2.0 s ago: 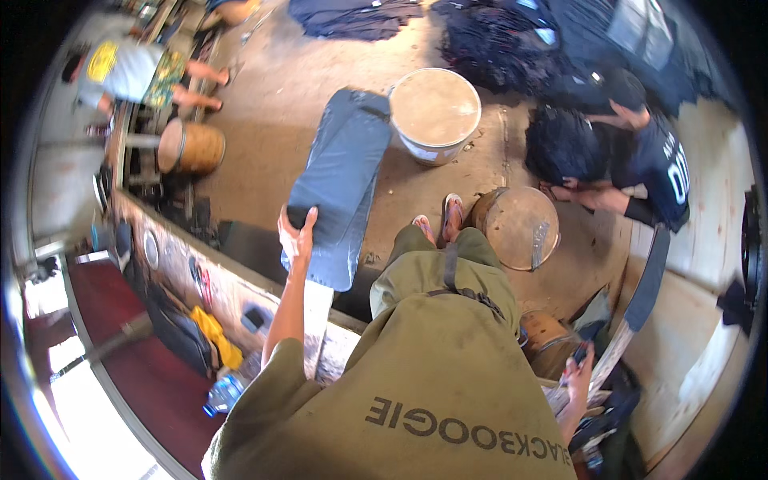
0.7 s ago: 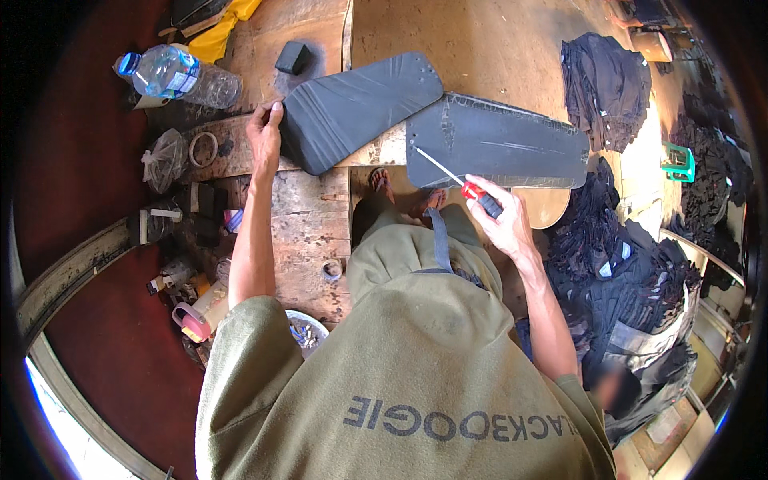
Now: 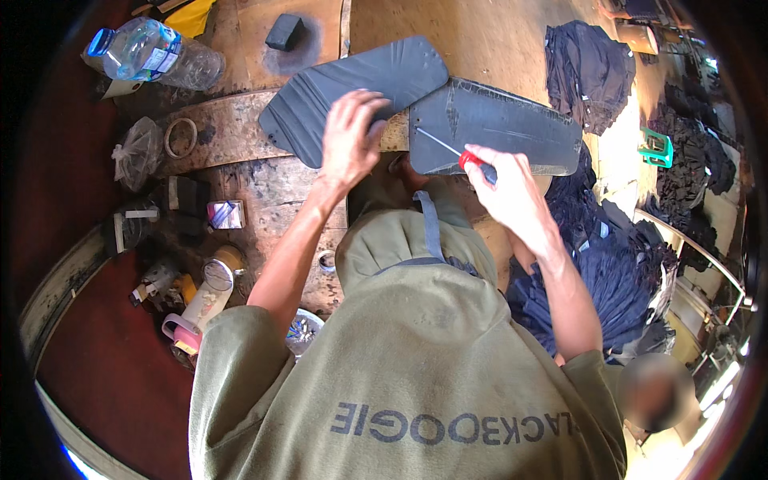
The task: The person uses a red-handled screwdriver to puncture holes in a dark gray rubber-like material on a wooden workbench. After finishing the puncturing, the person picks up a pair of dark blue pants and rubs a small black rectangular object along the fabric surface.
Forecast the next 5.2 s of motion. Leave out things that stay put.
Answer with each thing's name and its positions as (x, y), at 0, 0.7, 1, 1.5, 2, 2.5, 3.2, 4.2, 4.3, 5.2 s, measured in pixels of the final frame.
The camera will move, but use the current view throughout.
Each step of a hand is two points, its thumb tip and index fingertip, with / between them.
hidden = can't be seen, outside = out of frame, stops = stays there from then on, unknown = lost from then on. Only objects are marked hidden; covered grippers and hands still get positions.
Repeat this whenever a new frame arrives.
red-handled screwdriver: (466, 157) (472, 157) (463, 160) (465, 157) (461, 152) (450, 137) (447, 131) (465, 133) (461, 134) (479, 157)
left hand: (380, 124)/(382, 101) (383, 130)/(387, 102) (383, 130)/(388, 104) (384, 128)/(391, 107) (387, 128)/(391, 109) (400, 136)/(405, 115) (386, 125)/(396, 108) (389, 126)/(397, 111) (388, 125)/(397, 111) (382, 122)/(386, 104)
right hand: (472, 168)/(472, 147) (483, 166)/(475, 135) (472, 175)/(465, 144) (470, 164)/(472, 142) (468, 166)/(468, 148) (471, 169)/(447, 138) (452, 141)/(461, 139) (465, 138)/(484, 135) (463, 136)/(491, 142) (489, 174)/(484, 146)

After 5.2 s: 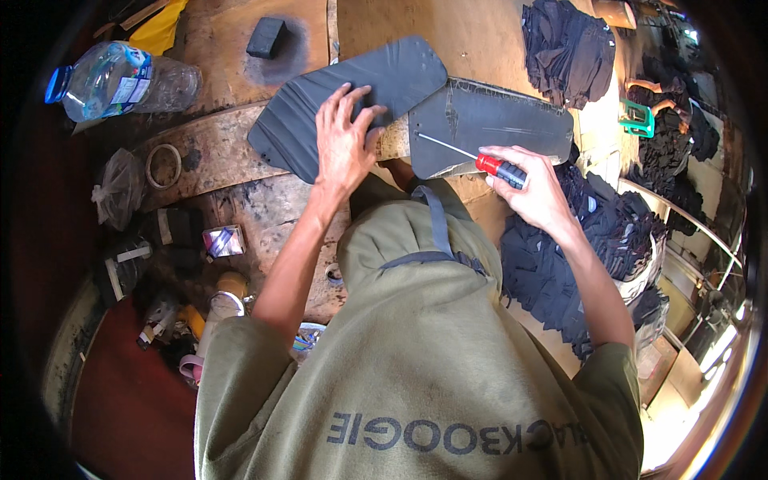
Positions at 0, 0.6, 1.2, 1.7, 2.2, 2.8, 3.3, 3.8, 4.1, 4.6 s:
red-handled screwdriver: (482, 161) (476, 175) (470, 169) (470, 172) (468, 172) (461, 157) (464, 149) (459, 139) stops
right hand: (493, 178)/(487, 149) (482, 190)/(481, 163) (478, 181)/(478, 155) (477, 189)/(476, 164) (475, 188)/(476, 164) (471, 172)/(468, 146) (467, 161)/(468, 147) (458, 141)/(470, 130) (457, 135)/(460, 119) (459, 145)/(467, 131)

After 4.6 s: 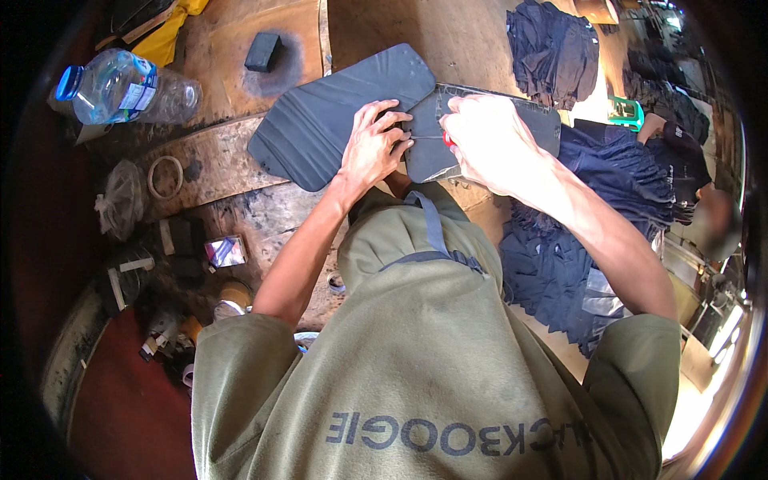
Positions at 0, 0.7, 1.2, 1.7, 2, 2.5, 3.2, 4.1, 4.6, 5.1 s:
red-handled screwdriver: (448, 139) (451, 139) (443, 142) (441, 142) (436, 138) (461, 124) (487, 120) (437, 119) (388, 130) (391, 133)
left hand: (407, 145)/(405, 139) (374, 136)/(401, 106) (362, 124)/(362, 87) (375, 123)/(383, 97) (411, 147)/(415, 124) (387, 169)/(390, 159) (388, 169)/(385, 157) (395, 154)/(379, 139) (389, 144)/(385, 131) (389, 148)/(388, 131)
right hand: (450, 144)/(456, 130) (452, 142)/(455, 116) (446, 142)/(445, 121) (449, 155)/(452, 143) (455, 151)/(442, 130) (459, 122)/(470, 120) (499, 130)/(488, 107) (446, 110)/(416, 93) (371, 127)/(331, 114) (363, 134)/(322, 128)

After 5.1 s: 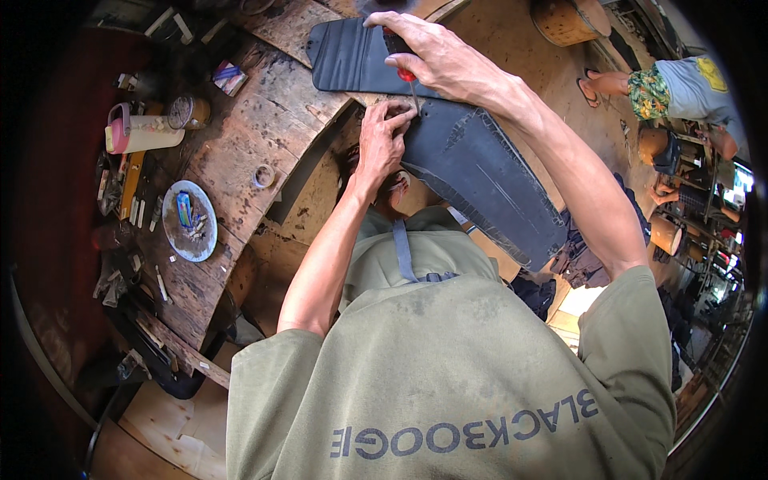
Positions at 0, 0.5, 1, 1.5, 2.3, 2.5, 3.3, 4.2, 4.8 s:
red-handled screwdriver: (407, 73) (406, 78) (401, 83) (395, 88) (406, 79) (401, 90) (399, 87) (410, 76) (402, 74)

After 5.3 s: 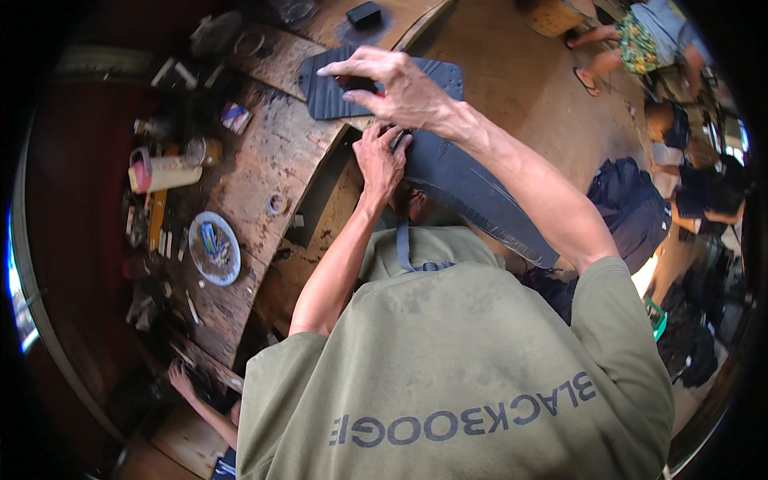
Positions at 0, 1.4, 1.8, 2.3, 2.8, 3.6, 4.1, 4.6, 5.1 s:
red-handled screwdriver: (366, 94) (333, 83) (325, 79) (313, 92) (562, 144) (547, 299) (545, 306) (546, 310) (555, 307)
left hand: (406, 140)/(400, 128) (404, 132)/(403, 122) (392, 128)/(383, 119) (372, 121)/(354, 119) (384, 109)/(365, 112) (502, 150)/(504, 149) (546, 176)/(551, 175) (544, 176)/(548, 176) (535, 156)/(543, 156)
right hand: (353, 94)/(326, 74) (323, 105)/(303, 76) (319, 105)/(293, 75) (312, 117)/(288, 82) (568, 138)/(590, 123) (541, 310)/(551, 295) (541, 315)/(548, 302) (539, 320)/(551, 305) (551, 317)/(562, 303)

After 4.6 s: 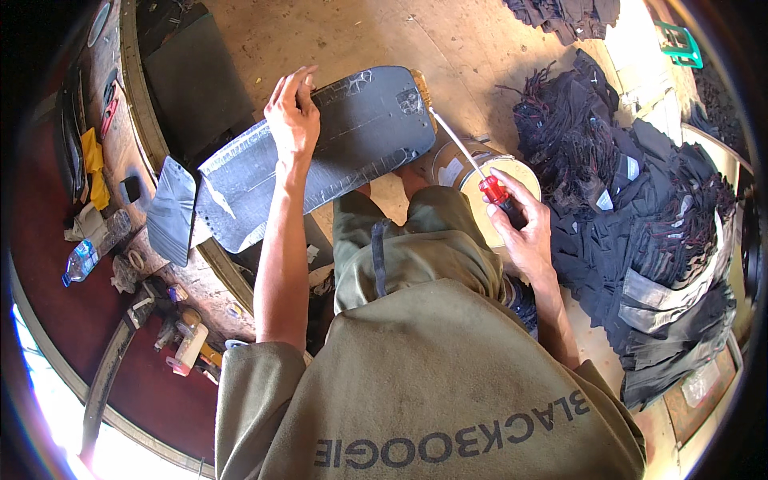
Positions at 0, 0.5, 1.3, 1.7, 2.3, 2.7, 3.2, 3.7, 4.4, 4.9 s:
red-handled screwdriver: (490, 186) (488, 181) (479, 163) (474, 127) (480, 113) (483, 111) (477, 107) (479, 115) stops
left hand: (306, 78)/(312, 68) (262, 94)/(269, 78) (250, 121)/(253, 111) (263, 120)/(264, 109) (288, 120)/(286, 106) stops
right hand: (491, 208)/(492, 173) (493, 200)/(493, 166) (486, 179)/(487, 151) (476, 122)/(473, 129) (499, 117)/(520, 116) (488, 131)/(501, 107) (478, 122)/(503, 102) (477, 121)/(509, 104) (488, 131)/(484, 88) (483, 131)/(489, 98)

